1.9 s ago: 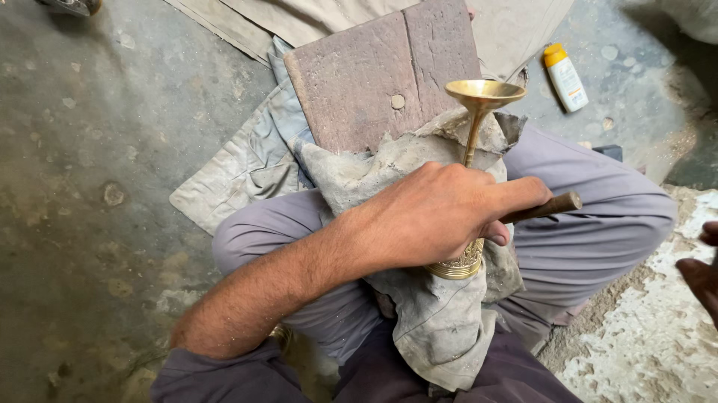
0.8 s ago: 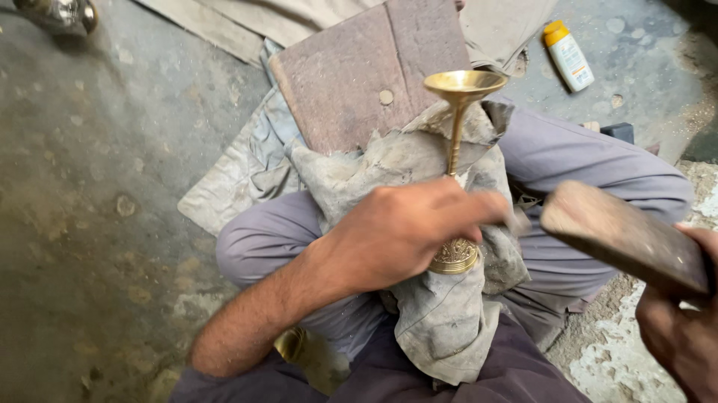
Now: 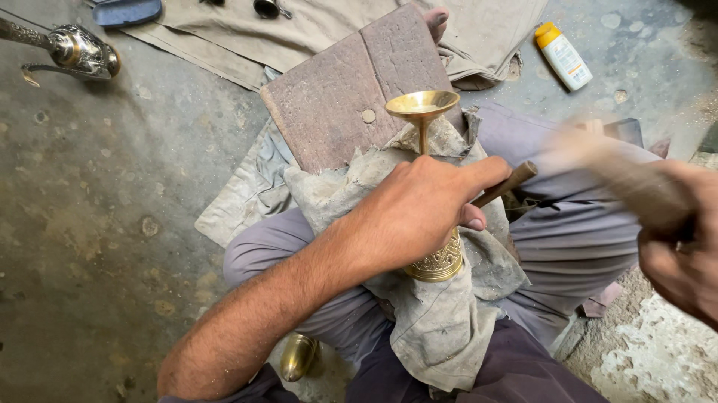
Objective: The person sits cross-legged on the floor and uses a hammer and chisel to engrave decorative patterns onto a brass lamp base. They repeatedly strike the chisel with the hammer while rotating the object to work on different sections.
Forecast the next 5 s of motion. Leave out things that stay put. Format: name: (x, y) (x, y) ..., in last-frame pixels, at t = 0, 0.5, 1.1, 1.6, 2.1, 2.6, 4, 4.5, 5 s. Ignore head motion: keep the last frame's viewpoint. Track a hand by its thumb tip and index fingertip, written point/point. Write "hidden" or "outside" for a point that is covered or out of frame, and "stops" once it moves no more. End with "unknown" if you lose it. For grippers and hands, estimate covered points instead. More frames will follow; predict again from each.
metal chisel: (499, 188) (451, 183) (486, 194) (458, 207) (453, 191) (410, 197) (439, 190) (442, 208) (381, 238)
wooden mallet stick: (630, 181) (652, 71) (627, 176) (621, 186) (590, 151) (544, 100) (681, 82) (635, 127) (502, 119)
left hand: (486, 211)/(495, 182) (467, 208)/(450, 166) (469, 214)/(473, 196) (450, 218)/(457, 194) (456, 224)/(453, 179) (432, 222)/(409, 187) (449, 226)/(438, 174) (445, 237)/(438, 194) (410, 236)/(387, 232)
right hand: (643, 227)/(646, 183) (660, 154)/(629, 106) (669, 224)/(659, 181) (676, 234)/(669, 191) (681, 210)/(668, 168) (639, 137)/(589, 91) (636, 153)/(637, 135) (658, 176)/(655, 142) (598, 125)/(556, 77)

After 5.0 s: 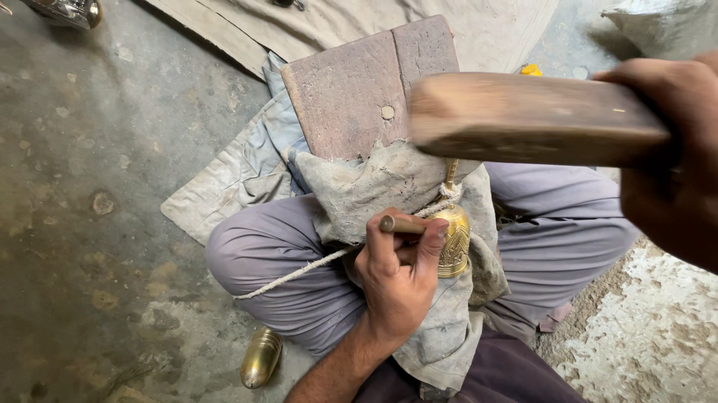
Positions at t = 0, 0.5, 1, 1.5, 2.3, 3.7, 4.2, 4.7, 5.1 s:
metal chisel: (409, 226) (415, 214) (489, 203) (539, 251) (461, 209) (385, 201) (393, 197) (524, 182) (536, 200)
wooden mallet stick: (544, 121) (492, 139) (604, 160) (606, 247) (638, 94) (519, 205) (492, 219) (611, 221) (599, 227)
left hand: (442, 225)/(416, 221) (448, 225)/(422, 214) (488, 227)/(488, 190) (501, 246)/(531, 236) (470, 228)/(462, 198) (414, 210)/(393, 199) (423, 208)/(400, 198) (524, 212)/(520, 174) (521, 218)/(533, 190)
right hand: (632, 134)/(608, 86) (603, 101)/(538, 57) (686, 180)/(659, 135) (605, 265)/(622, 237) (618, 184)/(615, 143) (483, 262)/(512, 218) (464, 266)/(465, 228) (567, 266)/(586, 224) (567, 282)/(585, 252)

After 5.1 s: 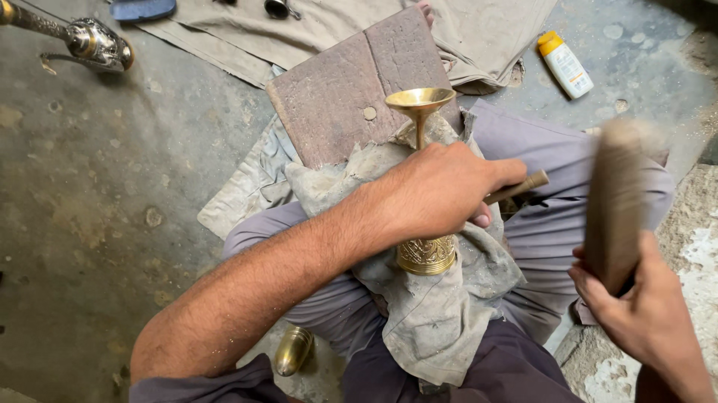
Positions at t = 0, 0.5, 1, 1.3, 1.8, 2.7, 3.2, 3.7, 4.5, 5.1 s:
metal chisel: (510, 190) (511, 220) (490, 191) (464, 184) (428, 187) (433, 185) (463, 203) (420, 181) (456, 197) (444, 196)
wooden mallet stick: (615, 213) (609, 251) (590, 207) (649, 147) (581, 185) (625, 104) (618, 195) (623, 189) (561, 176) (579, 194)
left hand: (495, 212)/(508, 180) (490, 233)/(516, 213) (469, 205)/(483, 186) (459, 214)/(456, 178) (427, 206)/(425, 174) (433, 209)/(431, 176) (427, 205)/(458, 196) (433, 206)/(433, 153) (457, 226)/(454, 189) (456, 221)/(448, 187)
right hand: (577, 275)/(600, 241) (545, 280)/(577, 252) (589, 246)/(611, 207) (606, 239)/(611, 205) (623, 215)/(614, 172) (631, 184)/(616, 140) (639, 228)/(643, 206) (644, 234)/(648, 174) (617, 206)/(608, 154) (625, 221)/(620, 184)

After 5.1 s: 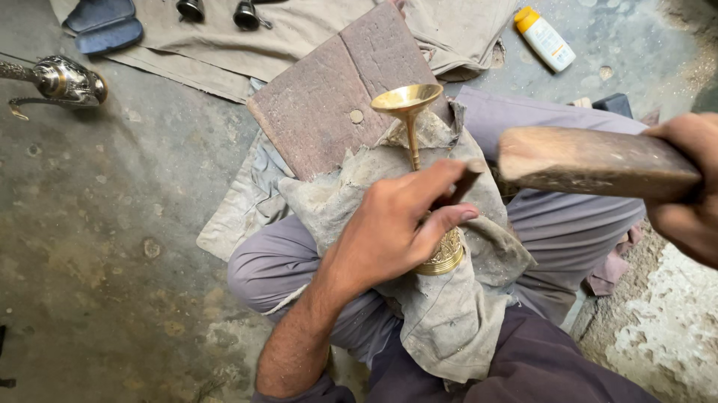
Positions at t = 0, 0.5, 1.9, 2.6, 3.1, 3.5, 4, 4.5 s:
metal chisel: (459, 190) (462, 192) (476, 180) (439, 146) (470, 155) (463, 156) (454, 163) (454, 165)
wooden mallet stick: (600, 165) (623, 135) (625, 67) (605, 131) (663, 55) (560, 105) (557, 104) (553, 105)
left hand: (475, 216)/(461, 180) (482, 212)/(470, 170) (487, 203)/(485, 164) (466, 157)/(447, 144) (485, 171)/(472, 140) (477, 171)/(457, 152) (470, 175)/(447, 159) (473, 181)/(448, 166)
right hand: (653, 187)/(645, 149) (631, 180)/(658, 134) (629, 144)/(630, 100) (606, 193)/(628, 141) (636, 149)/(656, 79) (651, 116)/(624, 64) (664, 113)/(635, 55) (659, 106)/(628, 55)

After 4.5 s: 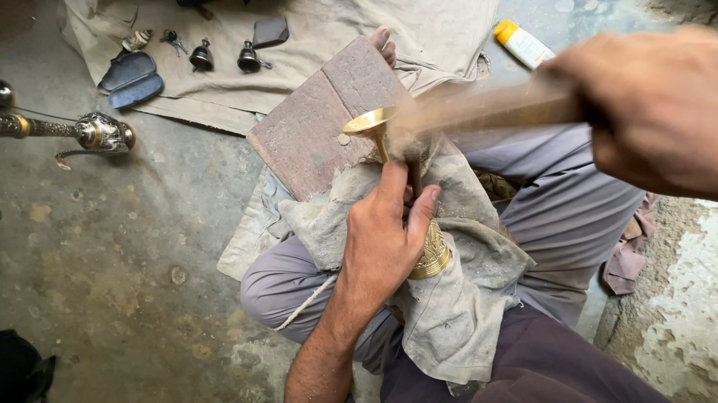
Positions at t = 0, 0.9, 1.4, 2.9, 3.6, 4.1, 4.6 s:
metal chisel: (415, 179) (410, 182) (413, 183) (354, 224) (357, 281) (370, 296) (374, 283)
wooden mallet stick: (499, 112) (508, 104) (500, 68) (596, 98) (548, 229) stops
left hand: (435, 191)/(410, 181) (434, 192)/(408, 186) (434, 194)/(410, 187) (374, 227)/(361, 224) (376, 275)/(364, 274) (389, 295)/(373, 287) (393, 280)/(379, 273)
right hand: (596, 100)/(554, 59) (609, 88)/(553, 51) (585, 102)/(554, 41) (596, 160)/(615, 133) (533, 241)/(555, 217) (530, 249)/(554, 224) (532, 250)/(554, 226)

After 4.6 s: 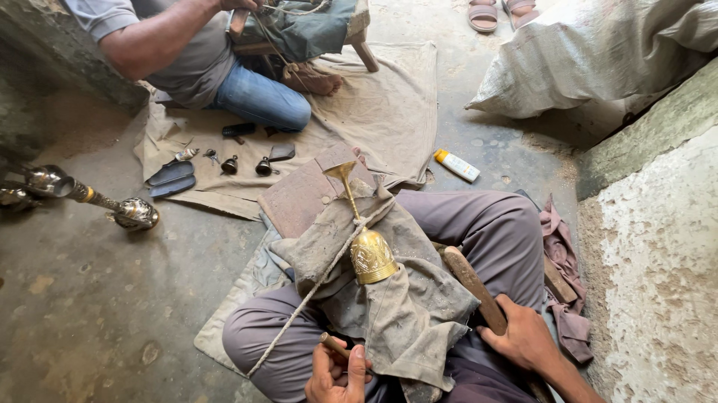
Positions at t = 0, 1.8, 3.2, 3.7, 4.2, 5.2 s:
metal chisel: (341, 350) hidden (371, 237) (373, 240) (374, 245) (370, 247)
wooden mallet stick: (489, 309) (472, 298) (431, 164) (424, 166) (432, 170) (403, 185)
left hand: (358, 345)/(346, 343) (330, 309)/(319, 307) (381, 245)/(375, 229) (382, 250)/(375, 245) stops
right hand: (481, 329)/(495, 308) (481, 324)/(495, 307) (443, 223)/(436, 201) (432, 215)/(419, 199) stops

